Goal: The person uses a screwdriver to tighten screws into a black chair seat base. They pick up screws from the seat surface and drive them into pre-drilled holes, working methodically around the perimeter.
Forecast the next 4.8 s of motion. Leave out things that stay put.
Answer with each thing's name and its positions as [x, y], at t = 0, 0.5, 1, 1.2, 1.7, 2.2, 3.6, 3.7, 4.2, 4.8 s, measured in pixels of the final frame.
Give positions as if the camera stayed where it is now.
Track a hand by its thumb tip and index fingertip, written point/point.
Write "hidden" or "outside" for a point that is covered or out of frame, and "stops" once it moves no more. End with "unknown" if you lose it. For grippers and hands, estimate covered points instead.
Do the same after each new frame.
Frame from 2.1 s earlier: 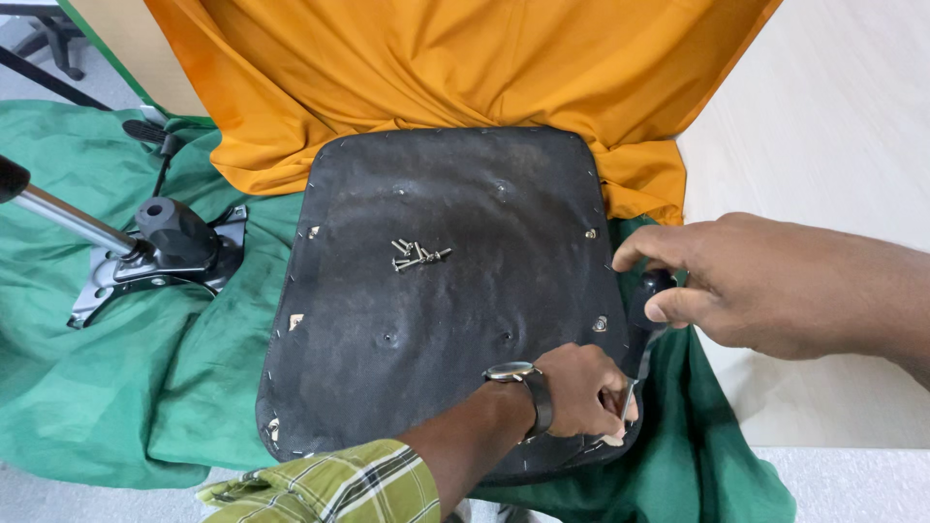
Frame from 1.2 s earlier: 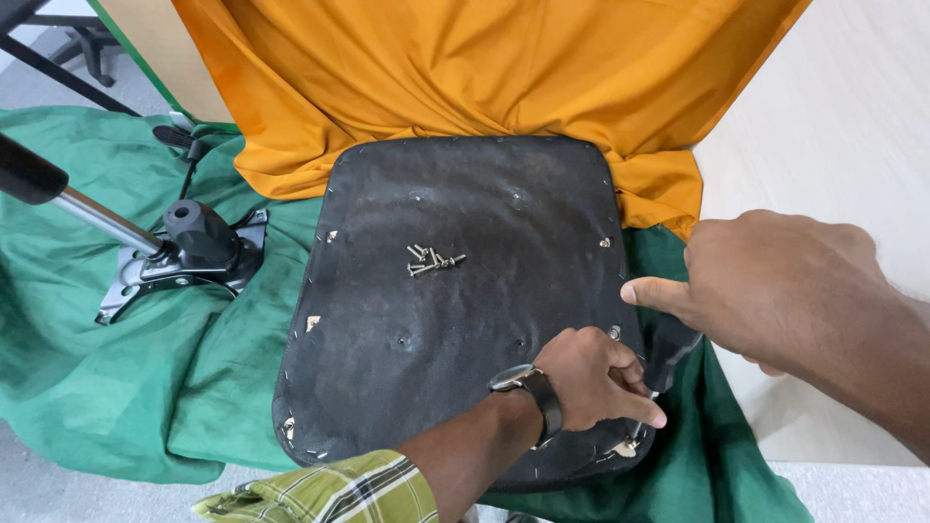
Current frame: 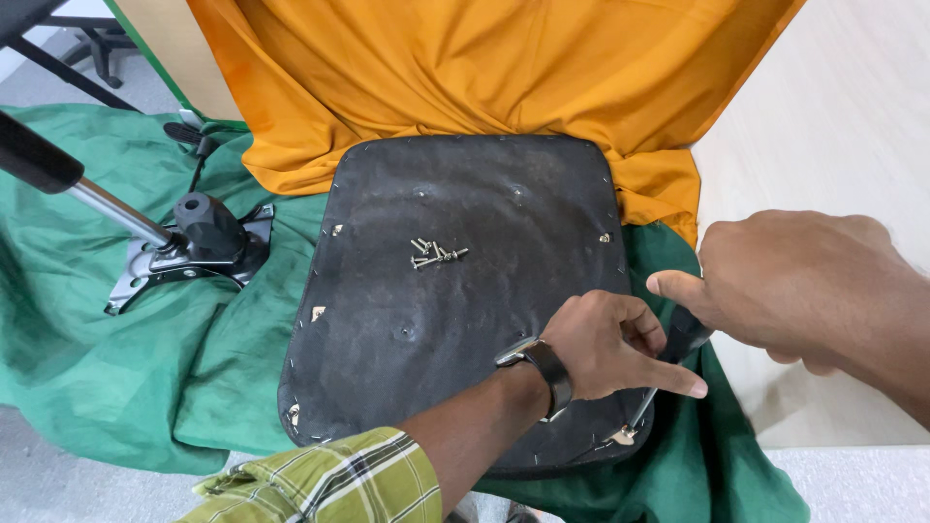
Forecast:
black-handled screwdriver: [674, 353] [673, 347] [662, 341] [662, 340] [673, 345] [676, 351] [642, 338] [640, 339] [653, 348] [655, 356]
left hand: [697, 392]/[646, 361] [678, 373]/[683, 361] [666, 368]/[644, 356] [677, 373]/[641, 357] [687, 384]/[643, 355] [677, 383]/[652, 362] [648, 366]/[629, 352] [646, 370]/[647, 352] [658, 382]/[639, 366] [622, 452]/[613, 437]
right hand: [673, 287]/[772, 344] [691, 316]/[672, 294] [687, 298]/[690, 291] [669, 297]/[724, 318] [666, 294]/[754, 319] [671, 284]/[708, 295] [669, 304]/[647, 264] [673, 301]/[646, 269] [655, 311]/[667, 288] [664, 313]/[687, 313]

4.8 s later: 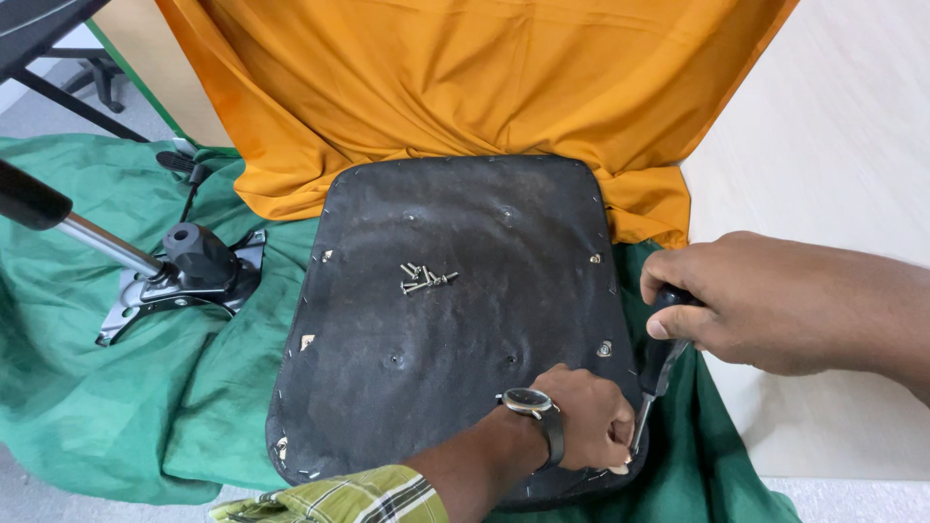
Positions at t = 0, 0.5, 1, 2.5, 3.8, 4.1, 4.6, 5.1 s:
left hand: [624, 469]/[615, 454] [621, 475]/[616, 457] [627, 464]/[615, 446] [619, 480]/[609, 459] [702, 429]/[629, 403] [701, 430]/[637, 403] [668, 407]/[629, 401] [684, 414]/[630, 390]
right hand: [658, 330]/[682, 329] [645, 347]/[668, 346] [644, 340]/[669, 336] [681, 360]/[651, 333] [639, 311]/[729, 376] [645, 316]/[693, 339] [681, 335]/[685, 332] [655, 323]/[729, 355]

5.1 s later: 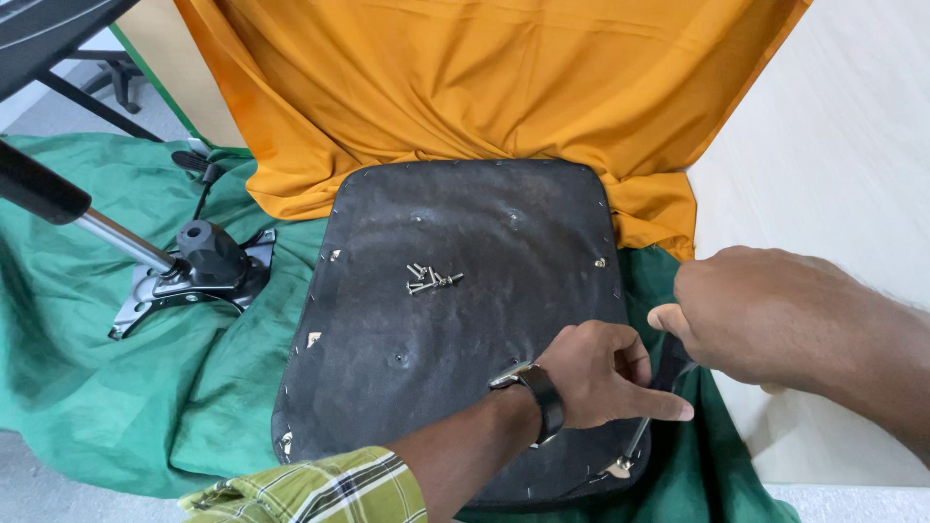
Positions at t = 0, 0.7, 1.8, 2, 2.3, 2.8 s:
left hand: [690, 418]/[635, 393] [655, 402]/[638, 380] [696, 408]/[636, 379] [688, 408]/[634, 384] [678, 407]/[644, 380] [663, 408]/[627, 395]
right hand: [662, 326]/[736, 360] [649, 340]/[651, 313] [647, 324]/[724, 345] [647, 320]/[728, 344] [657, 338]/[676, 360] [702, 333]/[675, 309]

